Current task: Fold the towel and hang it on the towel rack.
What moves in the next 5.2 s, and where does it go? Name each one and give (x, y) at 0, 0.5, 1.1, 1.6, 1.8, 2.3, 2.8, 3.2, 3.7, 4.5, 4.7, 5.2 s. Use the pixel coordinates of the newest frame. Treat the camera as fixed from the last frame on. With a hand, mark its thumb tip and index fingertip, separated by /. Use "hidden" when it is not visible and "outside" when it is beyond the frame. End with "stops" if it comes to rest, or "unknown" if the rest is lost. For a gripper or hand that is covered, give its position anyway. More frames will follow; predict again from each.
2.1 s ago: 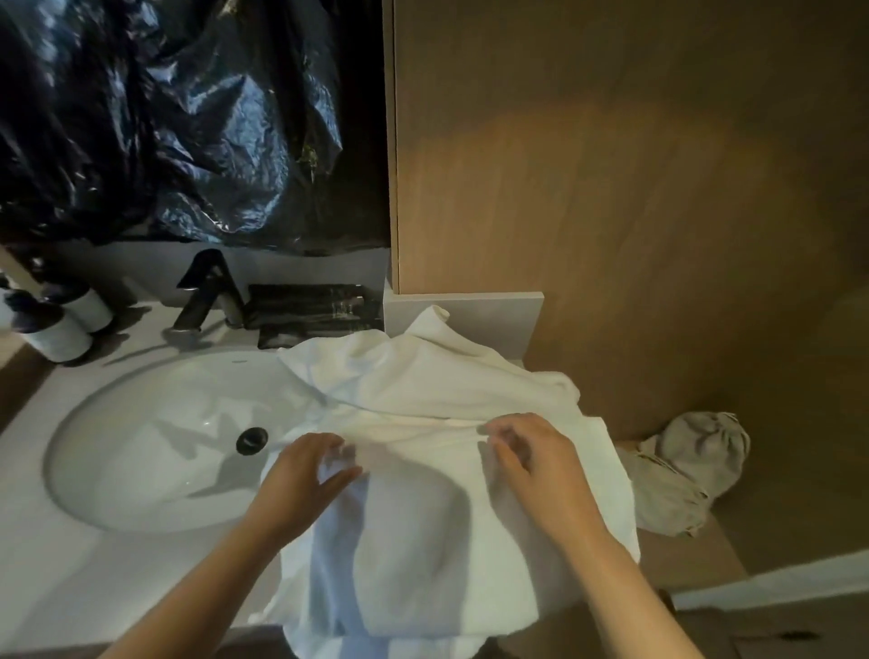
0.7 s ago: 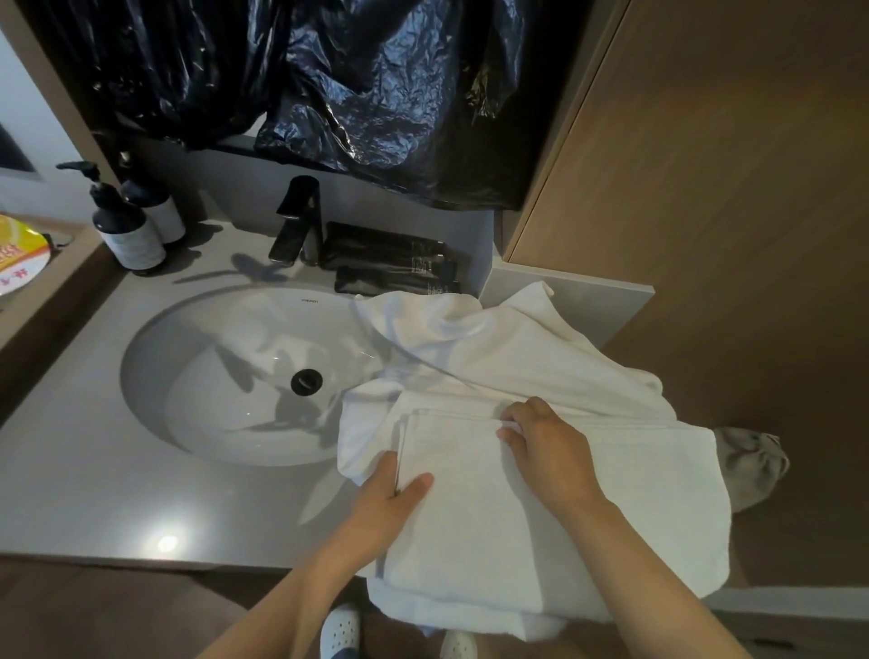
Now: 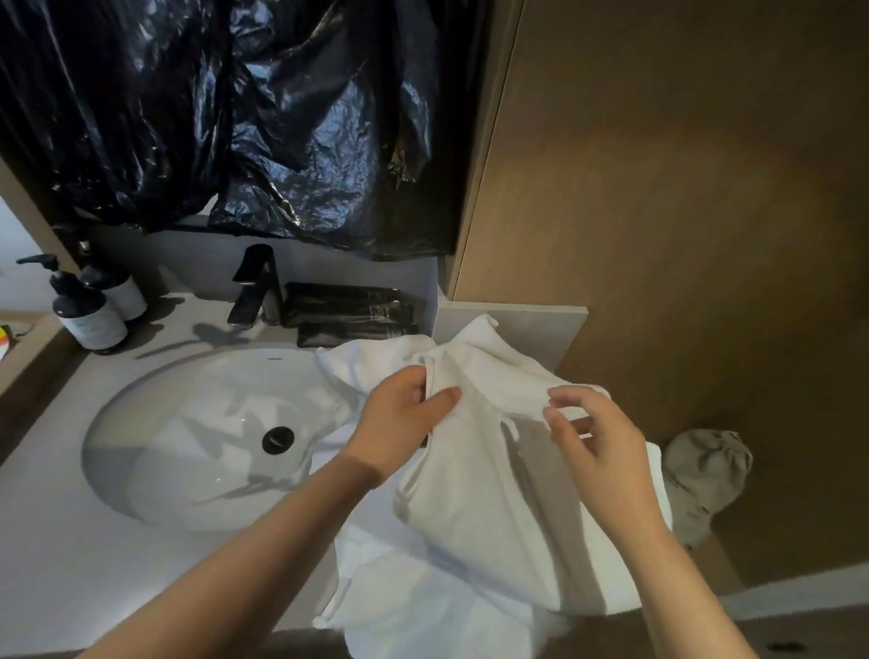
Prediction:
folded white towel: (516, 496) (591, 355) (600, 229) (597, 283) (613, 293) (588, 317) (576, 314) (579, 318) (589, 327) outside outside outside
left hand: (455, 382)/(452, 390) (590, 146)/(555, 179) (662, 32)/(625, 62) (646, 69)/(611, 115) (657, 76)/(640, 69) (625, 137)/(625, 130) (620, 113)/(611, 126) (593, 120)/(568, 139) (565, 119)/(580, 120) unknown
right hand: (552, 411)/(545, 396) (750, 246)/(730, 228) (758, 169)/(790, 109) (774, 135)/(749, 114) (782, 132)/(737, 120) (742, 140)/(751, 106) (747, 153)/(728, 149) (753, 157)/(799, 155) (844, 145)/outside unknown

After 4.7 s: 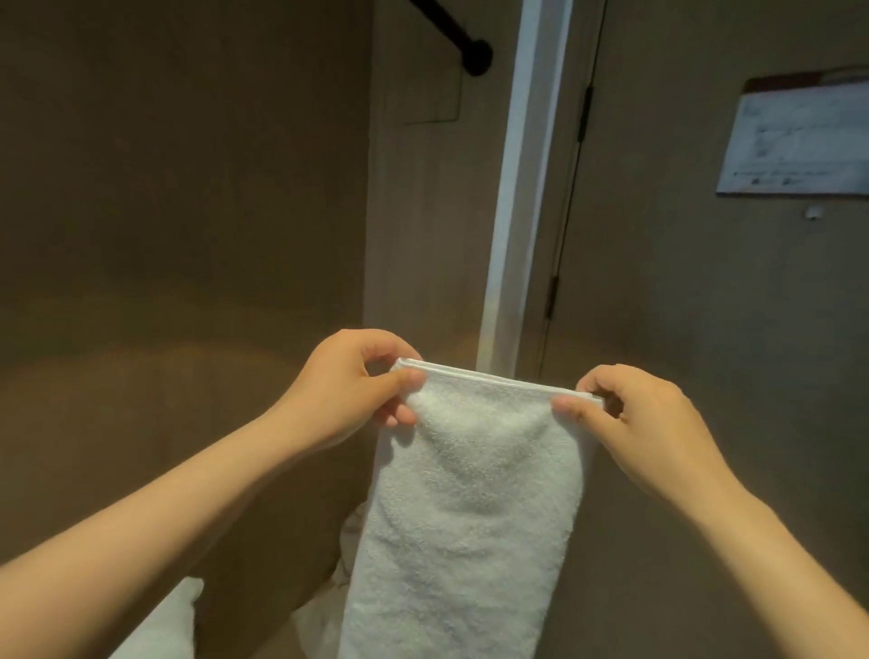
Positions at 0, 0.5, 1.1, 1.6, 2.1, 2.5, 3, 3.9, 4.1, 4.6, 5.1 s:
folded white towel: (468, 530) (503, 406) (458, 345) (418, 327) (408, 281) (419, 215) (429, 149) (424, 124) (433, 126) (436, 125) (435, 117)
left hand: (418, 372)/(422, 373) (469, 322)/(470, 323) (416, 291)/(419, 290) (373, 273)/(374, 273) (363, 205)/(365, 199) (393, 137)/(397, 105) (423, 52)/outside outside (457, 40)/outside (436, 34)/(427, 52) (449, 9)/outside
right hand: (555, 399)/(575, 413) (558, 334)/(571, 342) (479, 291)/(483, 293) (425, 266)/(430, 270) (422, 209)/(426, 202) (431, 162)/(458, 123) (456, 65)/(489, 26) (468, 7)/(451, 26) (468, 4)/(454, 24) (477, 28)/(478, 8) (488, 51)/(482, 63)

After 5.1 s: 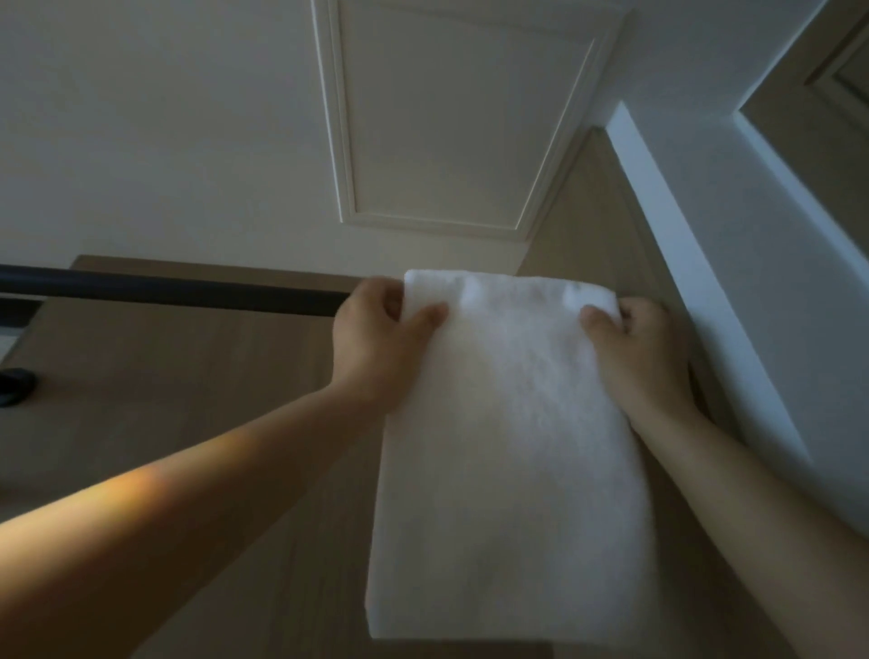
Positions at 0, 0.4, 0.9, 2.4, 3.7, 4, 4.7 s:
folded white towel: (513, 455) (522, 428) (519, 422) (505, 377) (500, 386) stops
left hand: (438, 298)/(413, 301) (448, 264)/(421, 280) (471, 335)/(412, 287) (446, 322)/(441, 358) (441, 442)/(441, 451) (440, 437)/(437, 450) (446, 388)/(440, 402)
right hand: (590, 309)/(597, 329) (569, 281)/(571, 297) (527, 282)/(549, 310) (558, 286)/(571, 304) (568, 401)/(548, 407) (578, 408)/(570, 408) (555, 363)/(554, 314)

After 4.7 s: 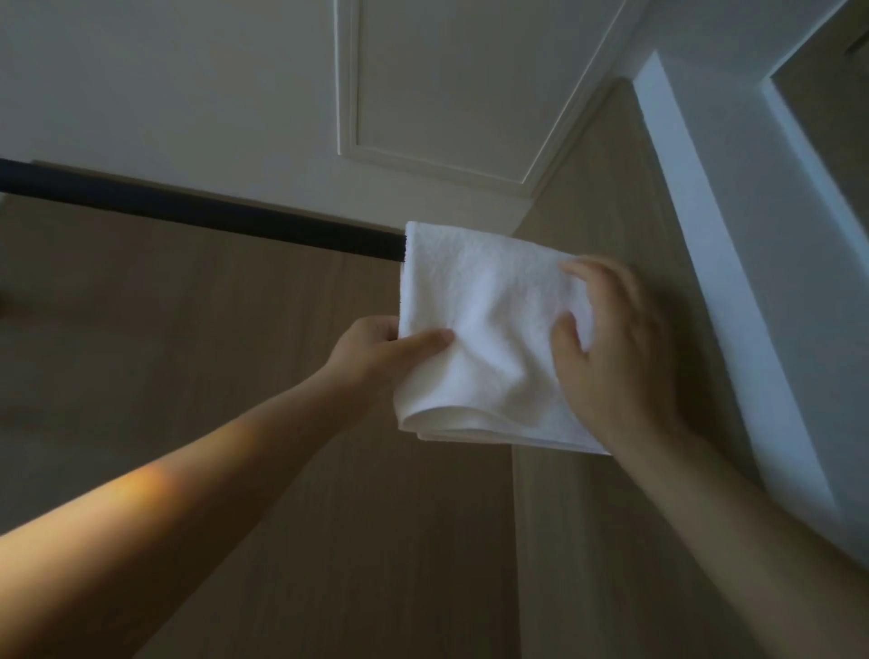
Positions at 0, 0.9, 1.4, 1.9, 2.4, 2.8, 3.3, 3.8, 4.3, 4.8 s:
folded white towel: (502, 340) (528, 347) (517, 336) (500, 368) hidden hidden hidden hidden hidden hidden
left hand: (452, 334)/(442, 349) (482, 341)/(470, 349) (455, 428)/(446, 437) outside unknown
right hand: (565, 317)/(569, 268) (509, 251)/(526, 261) (493, 413)/(501, 354) outside unknown

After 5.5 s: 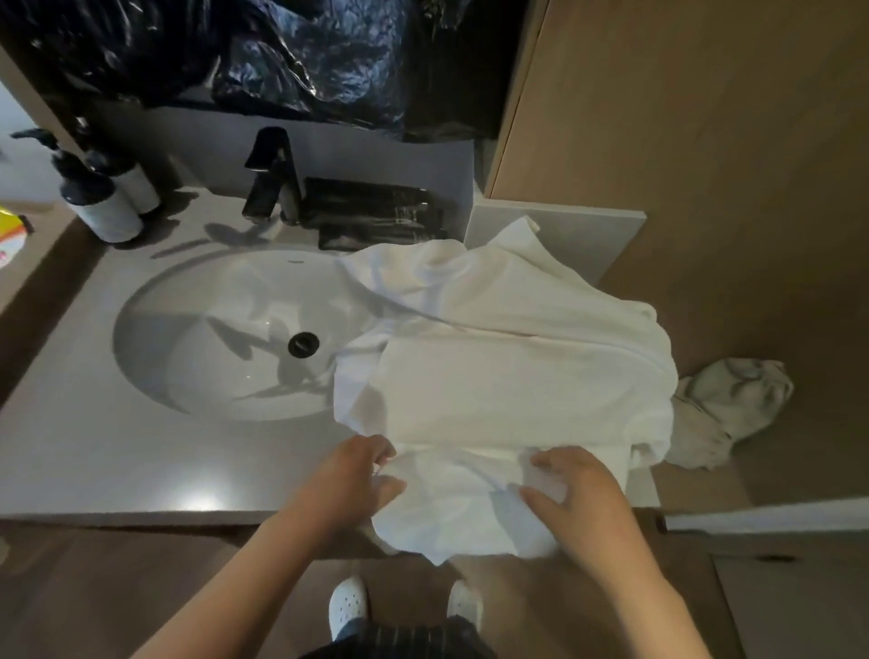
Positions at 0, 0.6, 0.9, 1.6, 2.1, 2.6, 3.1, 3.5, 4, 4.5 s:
loose white towel: (482, 435) (493, 438) (492, 437) (534, 330) (609, 201) (623, 164) (627, 119) (535, 301) (506, 294) (497, 303)
left hand: (404, 473)/(395, 446) (412, 459)/(398, 476) (451, 414)/(430, 440) (423, 329)/(466, 332) (516, 301)/(489, 235) (491, 136)/(483, 178) outside (494, 217)/(489, 204) (416, 359)/(391, 339) (410, 280)/(412, 287)
right hand: (522, 482)/(527, 451) (540, 466)/(545, 475) (585, 379)/(587, 417) (742, 97)/(760, 201) outside outside outside (667, 207)/(664, 199) (499, 321)/(493, 314) (527, 309)/(516, 304)

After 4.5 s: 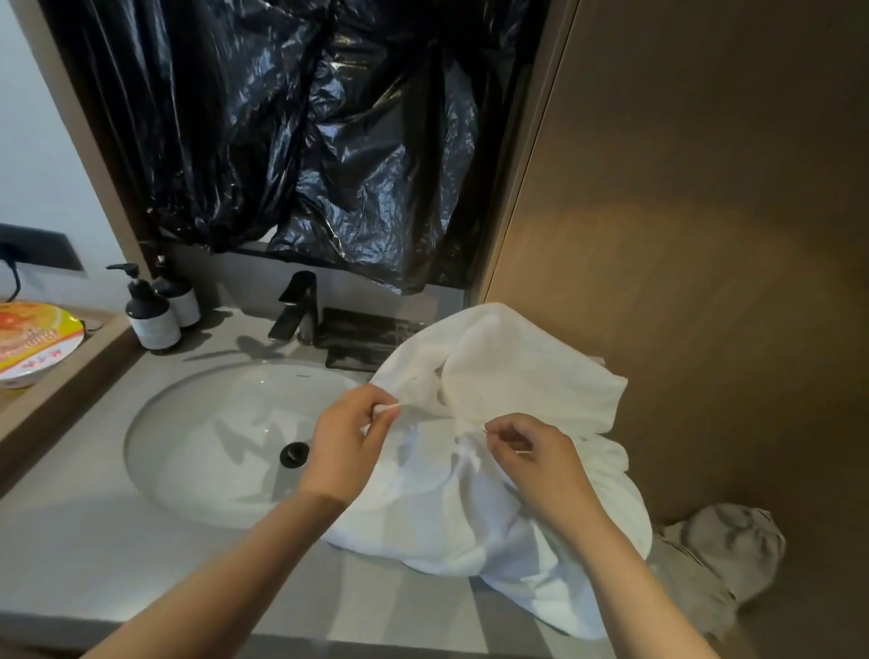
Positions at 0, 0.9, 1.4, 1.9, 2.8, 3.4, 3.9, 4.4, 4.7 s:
loose white towel: (468, 428) (427, 444) (420, 447) (531, 378) (590, 331) (560, 344) (555, 337) (539, 352) (580, 361)
left hand: (395, 403)/(396, 409) (452, 299)/(454, 320) (426, 267)/(434, 286) (405, 120)/(415, 139) (407, 54)/(414, 67) (371, 25)/(384, 32) (369, 49)/(376, 63) (446, 66)/(442, 73) (657, 157)/(655, 106)
right hand: (492, 435)/(484, 430) (477, 351)/(461, 356) (524, 404)/(539, 441) (678, 171)/(662, 216) (760, 197)/(812, 254) (725, 179)/(816, 221) (697, 247)/(755, 297) (739, 105)/(760, 193) (722, 3)/(749, 122)

